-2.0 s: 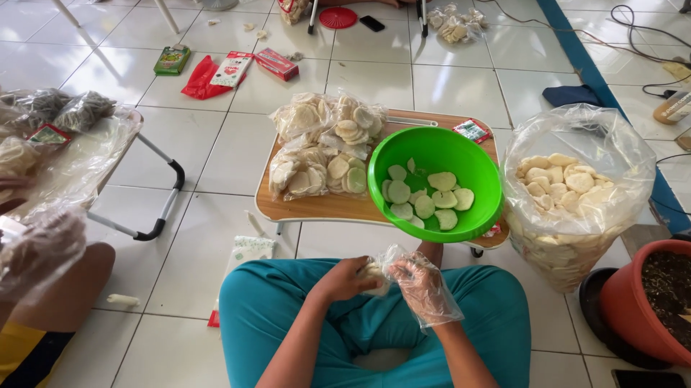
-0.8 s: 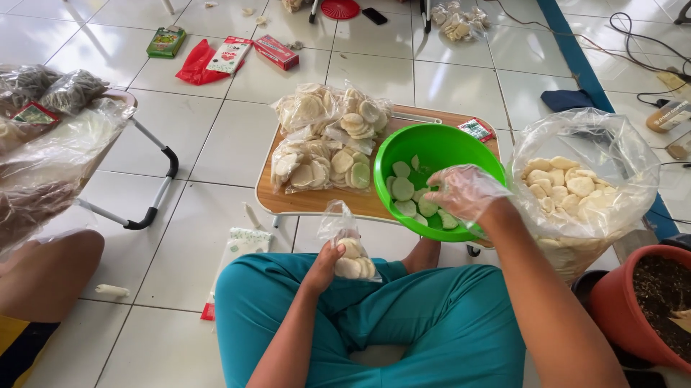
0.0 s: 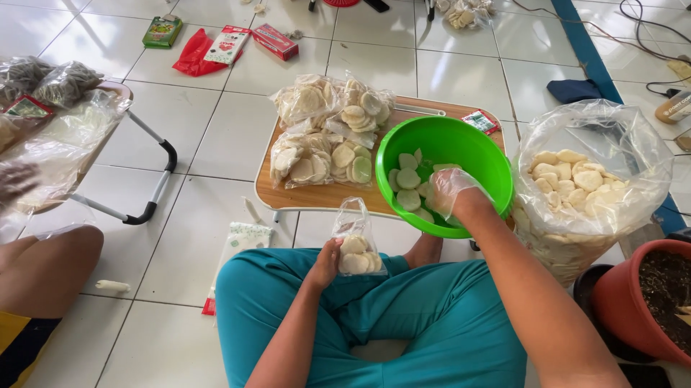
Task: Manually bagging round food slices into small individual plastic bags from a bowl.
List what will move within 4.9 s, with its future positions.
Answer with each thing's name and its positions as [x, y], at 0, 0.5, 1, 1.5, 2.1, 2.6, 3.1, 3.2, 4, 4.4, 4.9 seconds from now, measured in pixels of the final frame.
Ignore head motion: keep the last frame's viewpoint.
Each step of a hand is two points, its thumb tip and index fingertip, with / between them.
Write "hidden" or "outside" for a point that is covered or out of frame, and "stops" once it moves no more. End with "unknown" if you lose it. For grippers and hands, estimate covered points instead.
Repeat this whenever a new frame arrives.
small clear plastic bag: [356, 244] [361, 253] [359, 258] [365, 252] [361, 267] [363, 270] [358, 266] [362, 266] [368, 259] [364, 250] [364, 244]
round pale food slice: [396, 213] [368, 222] [359, 242] [366, 247] [353, 252] [358, 250] hidden hidden hidden hidden hidden
left hand: [340, 238]/[356, 239] [349, 249]/[366, 238] [355, 251]/[366, 245] [364, 252]/[363, 255] [366, 251]/[361, 266] [366, 251]/[372, 248] [358, 237]/[371, 235] [358, 238]/[372, 230] [359, 243]/[360, 222] [355, 237]/[349, 218] [360, 254]/[352, 213]
right hand: [434, 197]/[444, 200] [379, 220]/[378, 223] [366, 246]/[373, 244] [368, 254]/[369, 251] [360, 260]/[366, 259] [375, 252]/[376, 252] [358, 283]/[369, 247] [356, 273]/[372, 250] [384, 256]/[393, 259] [384, 252]/[393, 261] [391, 253]/[385, 233]

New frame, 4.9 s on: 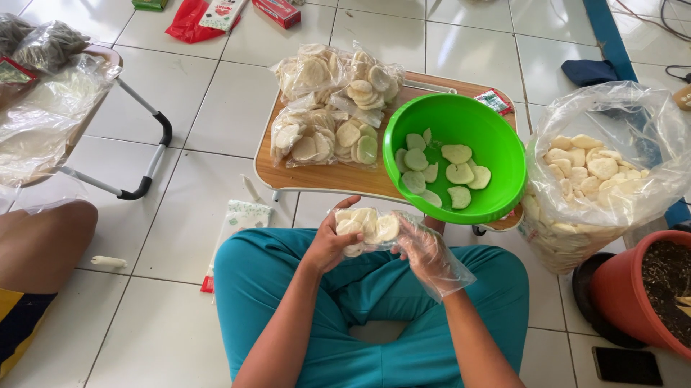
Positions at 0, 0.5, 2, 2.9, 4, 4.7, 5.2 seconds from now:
round pale food slice: [457, 153] [457, 153] [457, 153] [457, 153] [455, 146] [481, 161] [401, 226]
left hand: [365, 240]/[357, 197] [368, 234]/[355, 201] [372, 247]/[358, 203] [347, 227]/[360, 208] [352, 222]/[362, 207] [352, 222]/[362, 214] [356, 223]/[367, 208]
right hand: [397, 240]/[391, 219] [388, 237]/[393, 244] [381, 249]/[389, 250] [458, 144]/[464, 145] [452, 142]/[458, 144] [460, 168]/[473, 157] [393, 236]/[403, 223]

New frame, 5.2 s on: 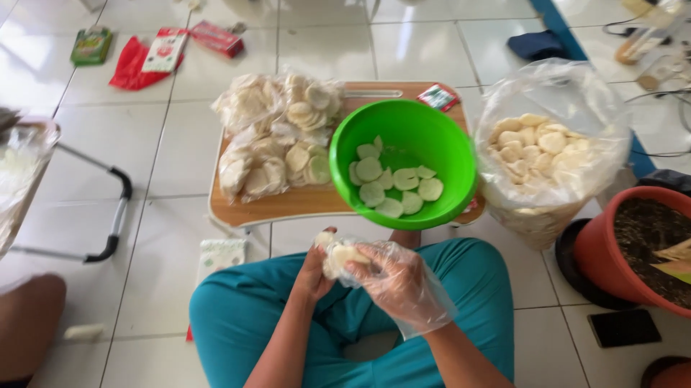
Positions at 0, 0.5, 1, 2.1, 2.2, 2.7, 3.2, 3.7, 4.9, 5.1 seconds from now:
small clear plastic bag: [340, 259] [328, 257] [333, 257] [362, 271] [367, 268] [363, 269] [357, 257] stops
round pale food slice: [351, 255] [353, 263] [363, 261] hidden hidden hidden [379, 252] [375, 253] [365, 258] [363, 258]
left hand: [324, 248]/[335, 230] [322, 248]/[315, 229] [312, 235]/[313, 225] [359, 267]/[359, 268] [367, 275]/[368, 272] [340, 244]/[345, 234] [336, 245]/[336, 228] [340, 248]/[331, 227] [338, 246]/[327, 228] [343, 250]/[332, 228]
right hand: [349, 265]/[357, 250] [345, 272]/[353, 259] [360, 264]/[368, 255] [367, 268]/[374, 251] [364, 270]/[377, 242] [365, 267]/[366, 257] [385, 258]/[385, 234] [382, 254]/[386, 246] [376, 267]/[384, 252] [376, 266]/[383, 242]

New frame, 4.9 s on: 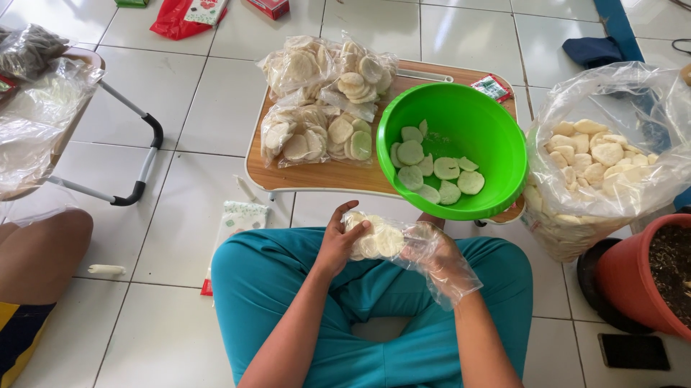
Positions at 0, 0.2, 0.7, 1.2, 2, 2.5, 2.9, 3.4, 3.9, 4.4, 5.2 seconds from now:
small clear plastic bag: [380, 238] [381, 240] [380, 242] [375, 234] [375, 233] [373, 229] [373, 226] [365, 228] [372, 232] [395, 248] [397, 250]
round pale food slice: [410, 152] [410, 152] [410, 152] [410, 152] [410, 152] [410, 145] [417, 136] [392, 242] [405, 244] stops
left hand: [365, 225]/[354, 205] [370, 229]/[360, 206] [371, 231]/[364, 204] [346, 222]/[356, 199] [342, 217]/[354, 199] [342, 213]/[354, 198] [338, 215]/[344, 197] [341, 223]/[340, 196] [354, 232]/[346, 196] [382, 227]/[370, 213] [401, 254]/[402, 246]
right hand: [403, 250]/[412, 236] [402, 250]/[411, 227] [398, 245]/[395, 243] [438, 189]/[448, 189] [421, 156]/[437, 157] [414, 159]/[432, 154] [432, 149]/[437, 137] [399, 252]/[406, 240] [411, 250]/[418, 241] [406, 247]/[409, 244] [406, 247]/[404, 245]

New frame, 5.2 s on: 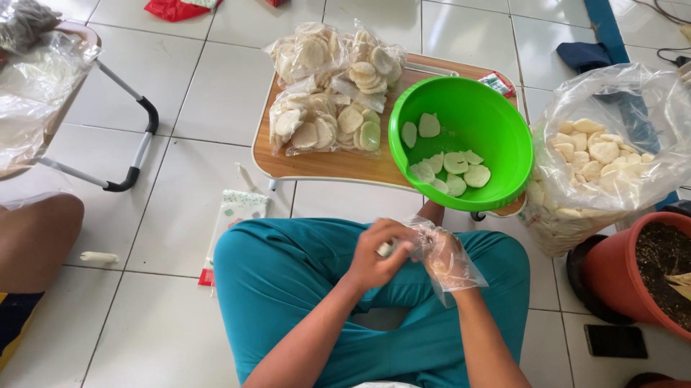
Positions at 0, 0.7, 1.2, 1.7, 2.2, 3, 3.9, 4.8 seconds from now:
small clear plastic bag: [405, 240] [403, 231] [397, 228] [400, 235] [396, 237] [350, 223] [358, 220] [386, 247]
round pale food slice: [412, 233] [413, 235] [410, 233] [413, 243] [396, 243] hidden hidden hidden
round pale food slice: [429, 125] [429, 125] [429, 125] [429, 125] [429, 125] [429, 125] [442, 112] [397, 227]
left hand: [411, 243]/[412, 236] [388, 225]/[378, 201] [391, 236]/[378, 202] [382, 223]/[376, 202] [379, 217]/[371, 200] [347, 205]/[369, 202] [359, 203]/[394, 218] [386, 225]/[404, 250]
right hand: [412, 237]/[410, 236] [421, 232]/[423, 229] [421, 234]/[425, 221] [427, 240]/[430, 227] [410, 240]/[418, 234] [438, 133]/[437, 124] [461, 106]/[466, 100] [386, 232]/[396, 209]

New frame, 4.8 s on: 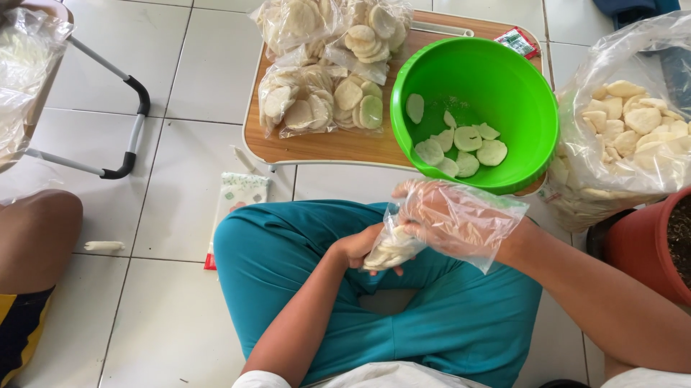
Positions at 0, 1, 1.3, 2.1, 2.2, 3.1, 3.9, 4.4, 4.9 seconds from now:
small clear plastic bag: [394, 242] [405, 245] [414, 251] [412, 256] [410, 257] [404, 250] [376, 217] [389, 214] [387, 227]
round pale food slice: [406, 230] [428, 240] hidden hidden hidden hidden hidden hidden hidden
round pale food slice: [468, 138] [468, 138] [468, 138] [468, 138] [468, 138] [468, 138] [464, 132] [435, 167] [389, 229]
left hand: [394, 216]/[413, 240] [379, 221]/[396, 212] [398, 271]/[413, 238] [403, 281]/[414, 254] [402, 282]/[413, 255] [407, 252]/[403, 249] [371, 200]/[383, 215] [401, 240]/[389, 211] [407, 248]/[394, 210]
right hand: [394, 233]/[405, 204] [433, 222]/[428, 216] [419, 233]/[423, 223] [426, 238]/[420, 235] [420, 234]/[419, 229] [431, 219]/[418, 218] [465, 140]/[482, 137] [452, 159]/[444, 146] [414, 233]/[395, 220]

